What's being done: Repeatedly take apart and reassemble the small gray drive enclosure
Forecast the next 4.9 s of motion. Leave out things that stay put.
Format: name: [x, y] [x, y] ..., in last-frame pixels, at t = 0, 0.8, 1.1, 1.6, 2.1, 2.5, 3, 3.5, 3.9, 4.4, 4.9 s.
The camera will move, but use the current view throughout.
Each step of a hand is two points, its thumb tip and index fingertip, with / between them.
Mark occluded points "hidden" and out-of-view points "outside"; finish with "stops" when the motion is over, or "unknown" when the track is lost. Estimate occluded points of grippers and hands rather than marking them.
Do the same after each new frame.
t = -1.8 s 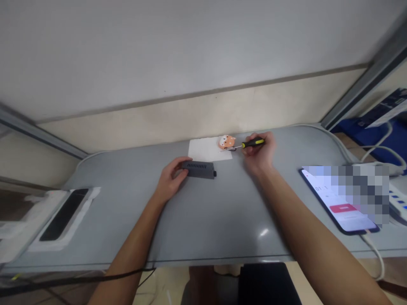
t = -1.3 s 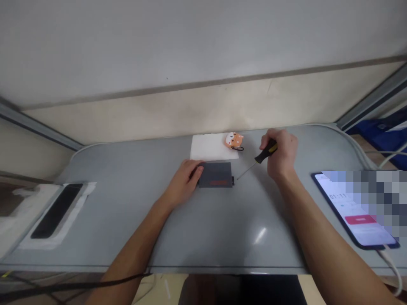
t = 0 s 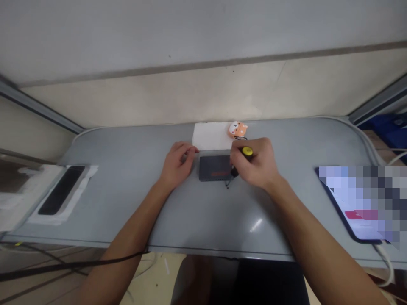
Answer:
black and yellow screwdriver: [237, 169] [250, 153] [254, 145] [258, 141] [255, 140] [247, 146] [244, 146] [239, 162] [258, 147] [254, 144] [247, 146]
gray enclosure body with circuit board: [215, 169] [218, 170] [216, 170] [214, 170] [212, 171] [208, 179] [207, 178] [207, 176] [216, 181] [219, 187] [215, 186]
gray enclosure cover with red label: [215, 168] [220, 166] [218, 168] [214, 169] [213, 169] [208, 176] [207, 175] [207, 174] [216, 180] [221, 186] [215, 184]
left hand: [194, 149]/[199, 154] [222, 179]/[223, 174] [214, 161]/[217, 163] [202, 139]/[203, 139] [206, 176]/[203, 156] [198, 164]/[207, 157] [197, 161]/[205, 158] [197, 160]/[204, 157] [197, 174]/[205, 166] [223, 166]/[225, 166] [201, 146]/[201, 146]
right hand: [233, 153]/[241, 168] [257, 132]/[251, 151] [267, 125]/[256, 139] [271, 126]/[261, 136] [269, 126]/[257, 135] [258, 132]/[248, 142] [254, 134]/[245, 143] [239, 144]/[237, 157] [266, 128]/[257, 141] [265, 125]/[256, 138] [254, 130]/[247, 140]

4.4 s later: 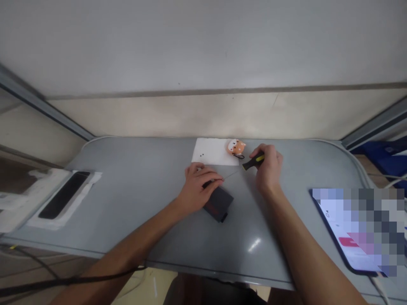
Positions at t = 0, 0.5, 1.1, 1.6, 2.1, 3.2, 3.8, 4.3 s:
black and yellow screwdriver: [251, 163] [245, 164] [236, 157] [241, 155] [246, 153] [255, 178] [233, 178] [253, 171]
gray enclosure body with circuit board: [217, 202] [213, 201] [213, 201] [213, 201] [213, 201] [224, 191] [208, 192] [212, 186]
gray enclosure cover with red label: [218, 202] [213, 199] [213, 199] [213, 199] [213, 199] [226, 190] [216, 194] [245, 189]
left hand: [221, 181]/[223, 182] [202, 160]/[202, 160] [209, 169]/[209, 163] [206, 158]/[207, 159] [204, 157]/[205, 157] [225, 208]/[223, 179] [211, 210]/[220, 178] [206, 197]/[215, 174]
right hand: [262, 147]/[253, 157] [252, 150]/[245, 159] [247, 147]/[238, 154] [254, 146]/[243, 151] [259, 145]/[248, 149] [254, 163]/[255, 176] [224, 172]/[224, 186] [258, 157]/[252, 170]

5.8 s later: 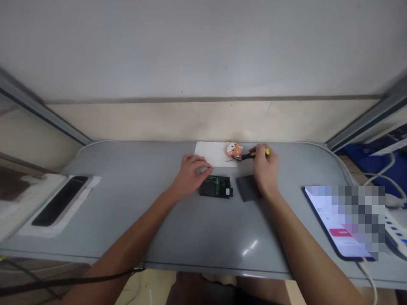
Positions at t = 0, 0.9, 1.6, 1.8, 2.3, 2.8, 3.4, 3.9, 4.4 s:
black and yellow screwdriver: [249, 156] [229, 166] [222, 166] [213, 154] [216, 160] [223, 153] [221, 155] stops
left hand: [211, 168]/[212, 169] [205, 174]/[208, 174] [205, 175]/[209, 177] [205, 175]/[209, 177] stops
right hand: [259, 147]/[249, 153] [235, 153]/[230, 164] [223, 154]/[224, 155] [209, 148]/[208, 150] [220, 140]/[216, 150] [232, 137]/[221, 148] [230, 139]/[226, 148] [227, 138]/[225, 147] [224, 140]/[222, 149]

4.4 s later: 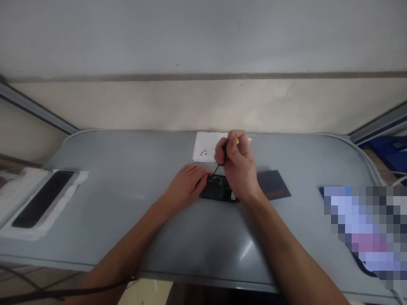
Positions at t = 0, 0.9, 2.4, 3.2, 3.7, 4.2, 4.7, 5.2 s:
right hand: [234, 133]/[229, 144] [239, 132]/[227, 139] [234, 138]/[221, 150] [234, 141]/[221, 151] [235, 139]/[222, 150] [236, 141]/[220, 153] [236, 139]/[221, 150] [233, 141]/[219, 152]

